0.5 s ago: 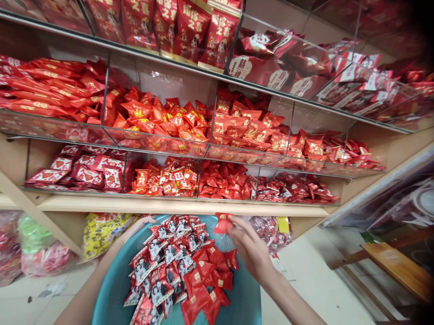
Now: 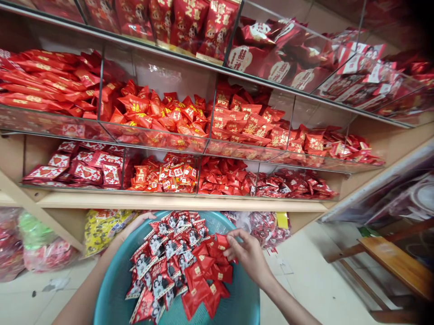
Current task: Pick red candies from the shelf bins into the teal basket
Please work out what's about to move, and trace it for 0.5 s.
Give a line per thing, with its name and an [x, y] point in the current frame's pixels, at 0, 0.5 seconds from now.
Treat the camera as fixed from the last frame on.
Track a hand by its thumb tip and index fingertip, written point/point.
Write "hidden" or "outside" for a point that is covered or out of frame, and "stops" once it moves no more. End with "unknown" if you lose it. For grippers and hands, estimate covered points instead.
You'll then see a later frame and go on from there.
red candy packet: [222, 241] [213, 271]
right hand: [228, 237]/[227, 242] [222, 279]/[220, 285]

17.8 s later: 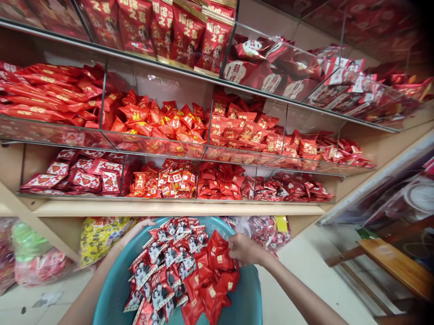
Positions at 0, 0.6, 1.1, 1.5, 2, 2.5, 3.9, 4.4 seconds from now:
red candy packet: hidden hidden hidden hidden [231, 236] [230, 253] stops
right hand: [234, 255]/[234, 256] [233, 219]/[238, 224] [223, 189]/[234, 180] [227, 191]/[233, 182] [235, 241]/[240, 239] [231, 258]/[233, 258] [218, 190]/[218, 183] [216, 192]/[218, 186]

